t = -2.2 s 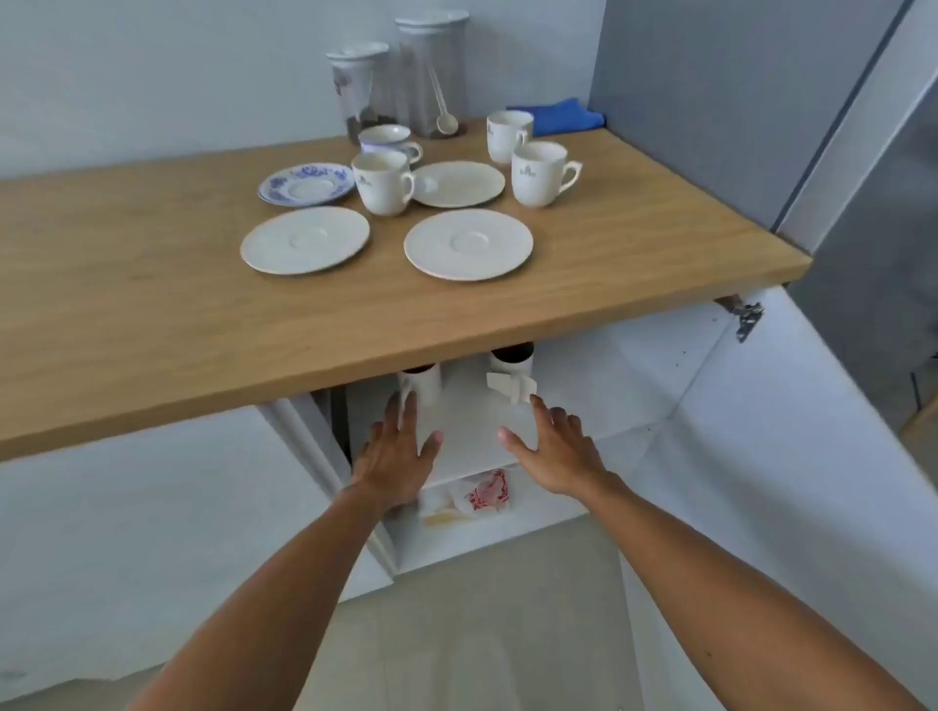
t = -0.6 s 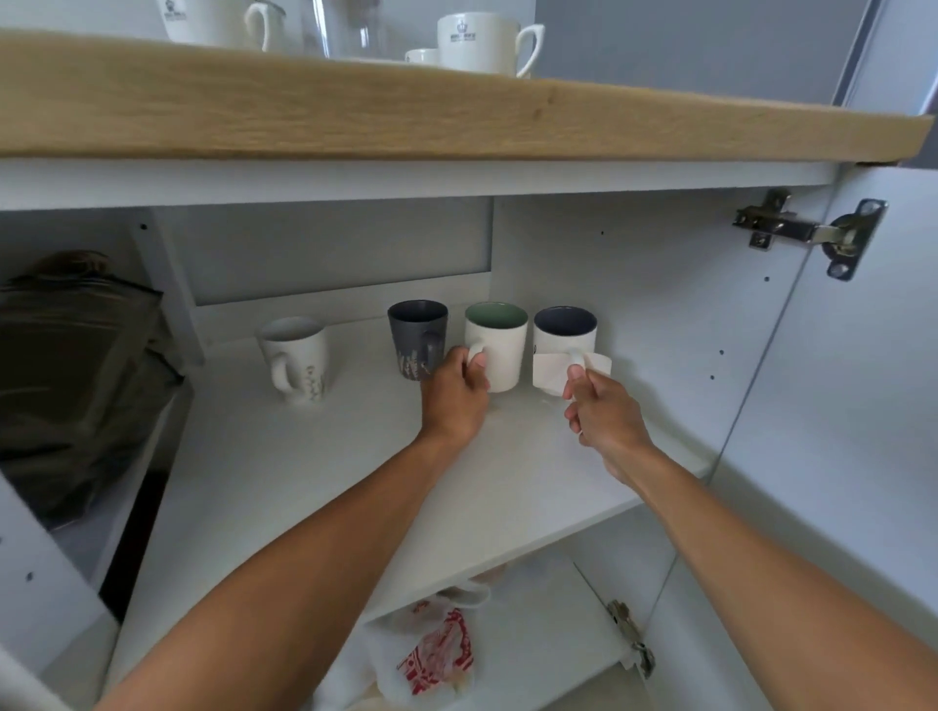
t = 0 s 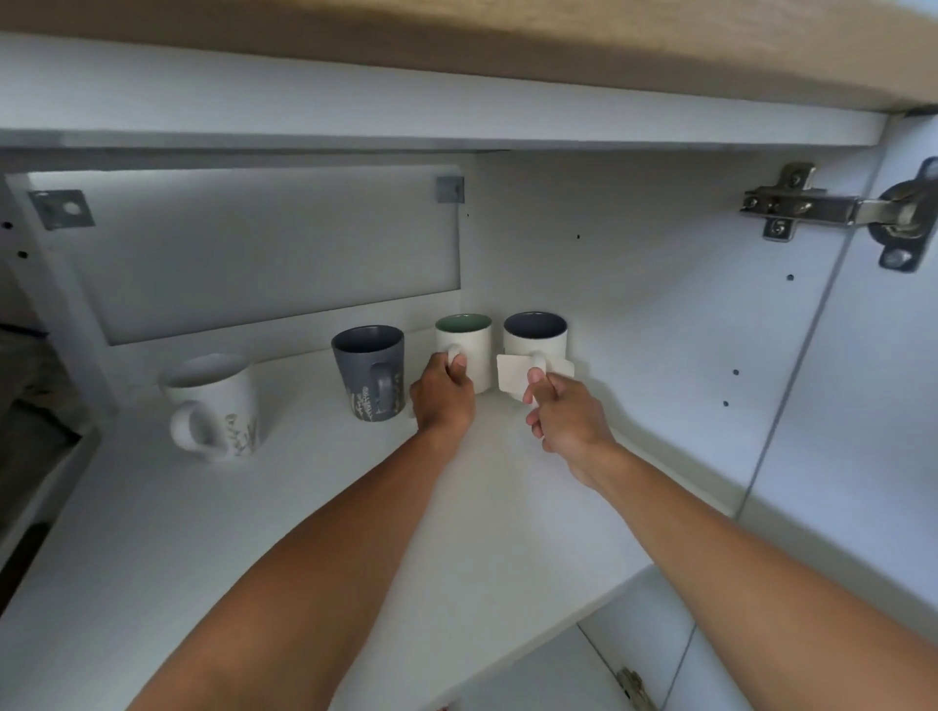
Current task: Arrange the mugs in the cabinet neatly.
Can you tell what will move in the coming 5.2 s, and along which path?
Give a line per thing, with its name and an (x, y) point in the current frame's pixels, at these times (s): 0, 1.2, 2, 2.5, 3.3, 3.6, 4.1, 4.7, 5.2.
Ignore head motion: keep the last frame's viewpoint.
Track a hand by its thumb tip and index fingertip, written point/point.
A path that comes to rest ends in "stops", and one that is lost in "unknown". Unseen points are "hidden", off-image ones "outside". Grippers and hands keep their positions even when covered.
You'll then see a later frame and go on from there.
white patterned mug: (214, 406) (214, 406) (212, 404) (214, 404) (482, 393) (534, 394) (554, 391) (562, 378) (562, 369)
dark gray patterned mug: (369, 372) (369, 372) (368, 369) (361, 383) (612, 422) (634, 427) (638, 419) (630, 416) (637, 409)
left hand: (453, 353)/(458, 370) (461, 417)/(450, 388) (173, 416)/(186, 433) (206, 405)/(221, 429) (455, 396)/(459, 429) (510, 396)/(513, 429) (533, 394)/(538, 422) (543, 389)/(544, 404) (496, 471)/(449, 411)
right hand: (538, 367)/(528, 401) (513, 417)/(540, 397) (372, 374)/(388, 394) (377, 370)/(377, 411) (627, 418)/(609, 478) (651, 423)/(630, 481) (652, 418)/(630, 471) (631, 421)/(632, 489) (584, 523)/(651, 454)

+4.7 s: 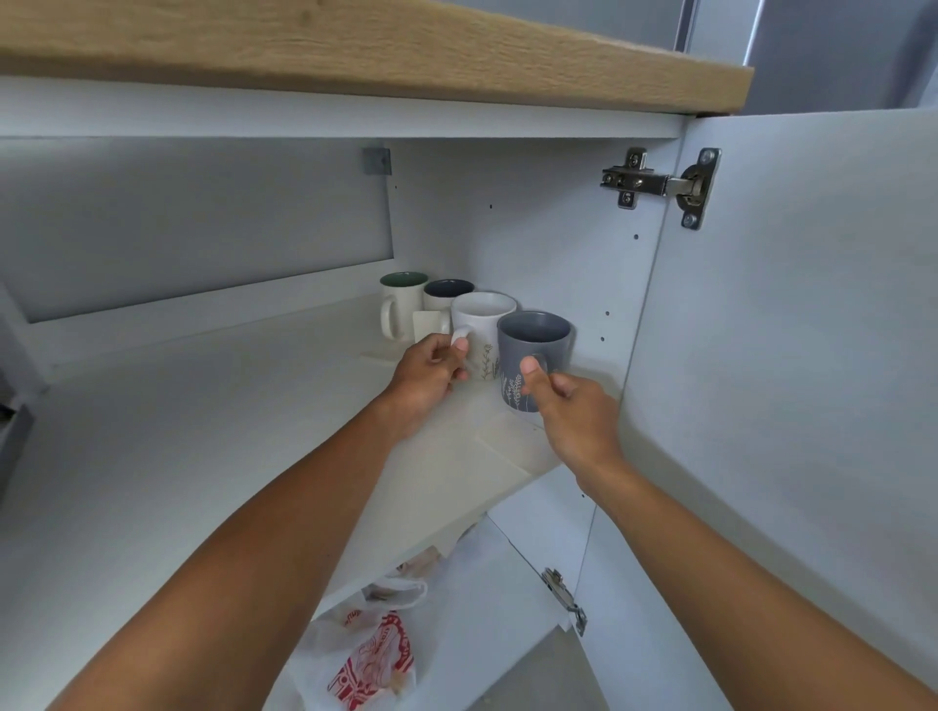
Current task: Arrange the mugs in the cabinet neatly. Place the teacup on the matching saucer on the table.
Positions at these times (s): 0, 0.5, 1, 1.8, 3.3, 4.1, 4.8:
left hand: (465, 340)/(466, 354) (425, 405)/(384, 363) (466, 468)/(394, 391) unknown
right hand: (530, 357)/(534, 412) (494, 437)/(550, 385) (553, 538)/(610, 396) unknown

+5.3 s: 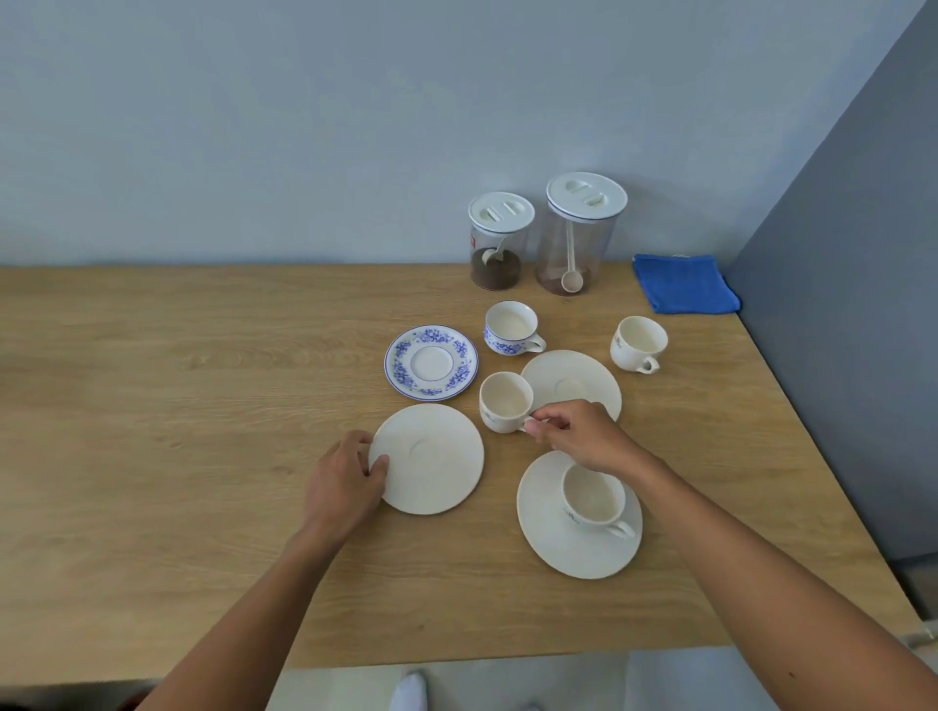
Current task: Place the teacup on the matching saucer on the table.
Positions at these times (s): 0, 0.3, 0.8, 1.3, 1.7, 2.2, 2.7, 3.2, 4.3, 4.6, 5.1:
white teacup with logo: (506, 402) (504, 404) (429, 430) (423, 439) stops
blue floral teacup: (511, 328) (511, 328) (511, 328) (511, 328) (511, 328) (511, 328) (513, 308) (429, 341) (429, 351) stops
left hand: (383, 456)/(372, 443) (382, 457)/(373, 449) (382, 456)/(371, 449) (381, 455)/(371, 449) (366, 426)/(359, 422) (394, 373)/(388, 367) (396, 374)/(390, 368) (397, 374)/(391, 368) (427, 325)/(420, 317) (514, 338)/(503, 333) (530, 388)/(519, 389)
right hand: (525, 424)/(526, 428) (531, 420)/(533, 424) (461, 446)/(462, 451) (454, 453)/(457, 461) (476, 408)/(490, 392) (536, 334)/(533, 340) (519, 331)/(510, 339) (444, 358)/(437, 367) (531, 352)/(542, 350) (644, 345)/(656, 348) (658, 361)/(650, 368)

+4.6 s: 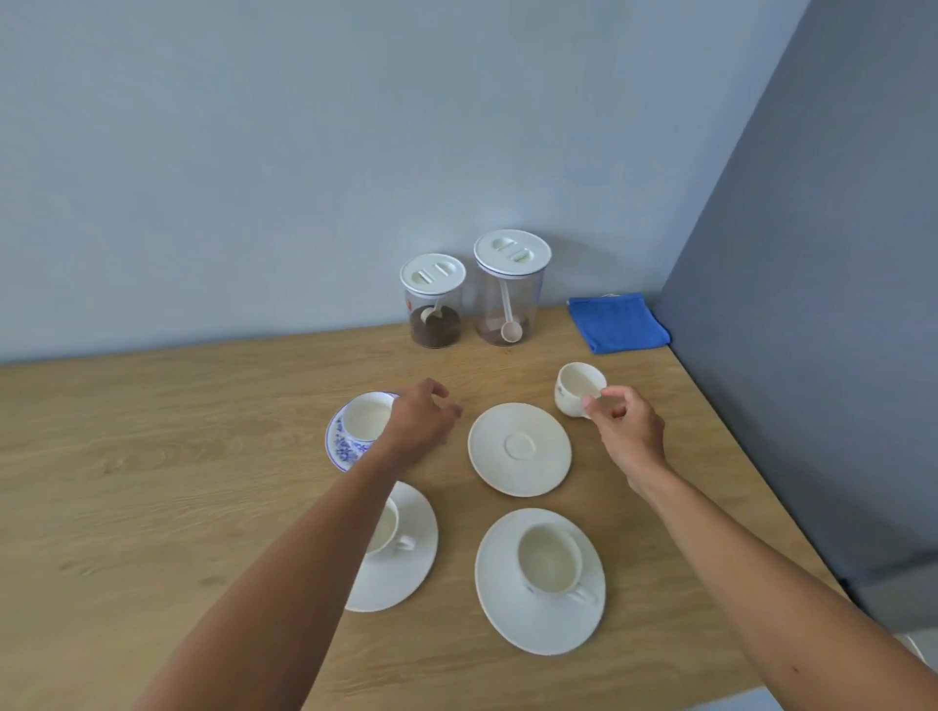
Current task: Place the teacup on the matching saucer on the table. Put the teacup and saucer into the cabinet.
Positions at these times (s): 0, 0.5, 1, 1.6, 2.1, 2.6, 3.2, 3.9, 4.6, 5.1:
white teacup with logo: (550, 560) (550, 560) (550, 560) (550, 560) (550, 560) (550, 560) (550, 560) (561, 552) outside outside
small white teacup: (579, 388) (584, 388) (555, 401) (527, 429) stops
white saucer: (539, 582) (539, 582) (539, 582) (539, 582) (539, 582) (539, 582) (539, 582) (557, 581) outside outside
left hand: (459, 402)/(447, 397) (482, 448)/(471, 451) (480, 460)/(472, 455) (480, 459)/(471, 455) (482, 459)/(471, 460) (496, 502)/(473, 485) (517, 601)/(487, 539) (521, 591)/(499, 529) outside/(481, 676) outside
right hand: (586, 395)/(598, 396) (603, 407)/(597, 414) (581, 426)/(574, 426) (553, 452)/(548, 457) (555, 457)/(552, 447) (577, 506)/(574, 465) (581, 594)/(587, 532) (595, 591)/(603, 521) outside/(632, 706) outside

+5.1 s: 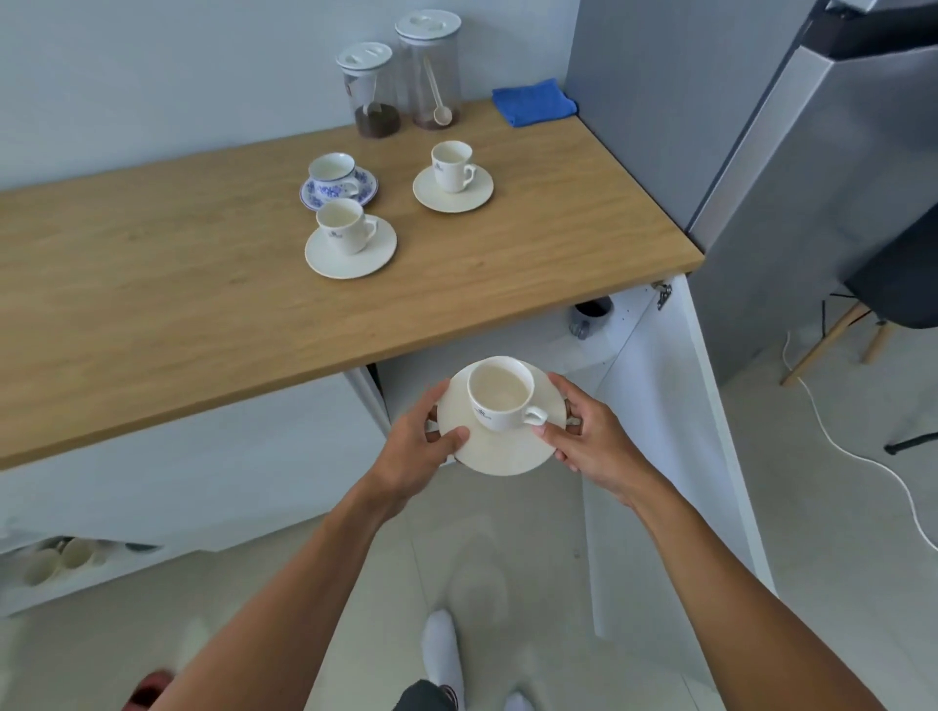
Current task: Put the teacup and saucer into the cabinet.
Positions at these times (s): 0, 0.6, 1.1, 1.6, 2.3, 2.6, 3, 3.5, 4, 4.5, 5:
white teacup with logo: (501, 393) (495, 390) (499, 355) (491, 322) (473, 274) (471, 268) (471, 269) (476, 289) stops
white saucer: (501, 419) (493, 410) (499, 370) (490, 332) (471, 284) (469, 278) (471, 278) (474, 291) stops
left hand: (467, 431)/(456, 385) (470, 414)/(460, 381) (480, 373)/(471, 347) (475, 334)/(465, 313) (460, 284)/(448, 265) (457, 276)/(446, 259) (458, 275)/(443, 257) (463, 305)/(447, 280) (479, 381)/(466, 351) (508, 427)/(488, 381) (416, 352)/(388, 307)
right hand: (536, 423)/(547, 370) (515, 410)/(526, 375) (517, 371)/(527, 343) (506, 333)/(516, 310) (482, 284)/(495, 267) (481, 275)/(493, 263) (485, 272)/(497, 265) (492, 311)/(502, 279) (508, 380)/(522, 342) (556, 425)/(573, 369) (497, 347)/(509, 284)

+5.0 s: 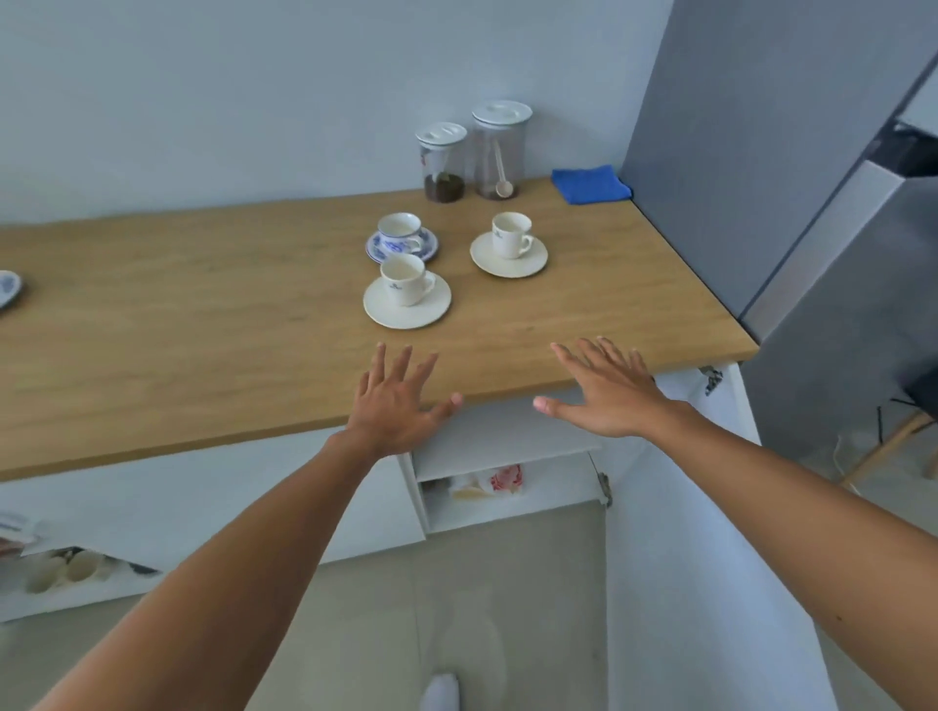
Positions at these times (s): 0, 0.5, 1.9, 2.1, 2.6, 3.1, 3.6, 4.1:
white teacup with logo: (405, 279) (405, 279) (433, 295) (449, 321) (518, 434) (525, 436) (506, 388) (474, 359)
white saucer: (407, 301) (407, 301) (434, 321) (450, 349) (513, 464) (523, 457) (506, 406) (474, 375)
left hand: (458, 397)/(435, 351) (376, 314)/(357, 287) (408, 323)/(401, 294) (425, 354)/(416, 324) (487, 478)/(481, 433) (504, 462)/(493, 427) (491, 412)/(482, 389) (464, 382)/(450, 364)
right hand: (539, 402)/(555, 341) (443, 309)/(460, 273) (454, 329)/(466, 287) (473, 360)/(485, 313) (545, 485)/(559, 419) (543, 469)/(558, 424) (522, 412)/(530, 381) (489, 384)/(496, 354)

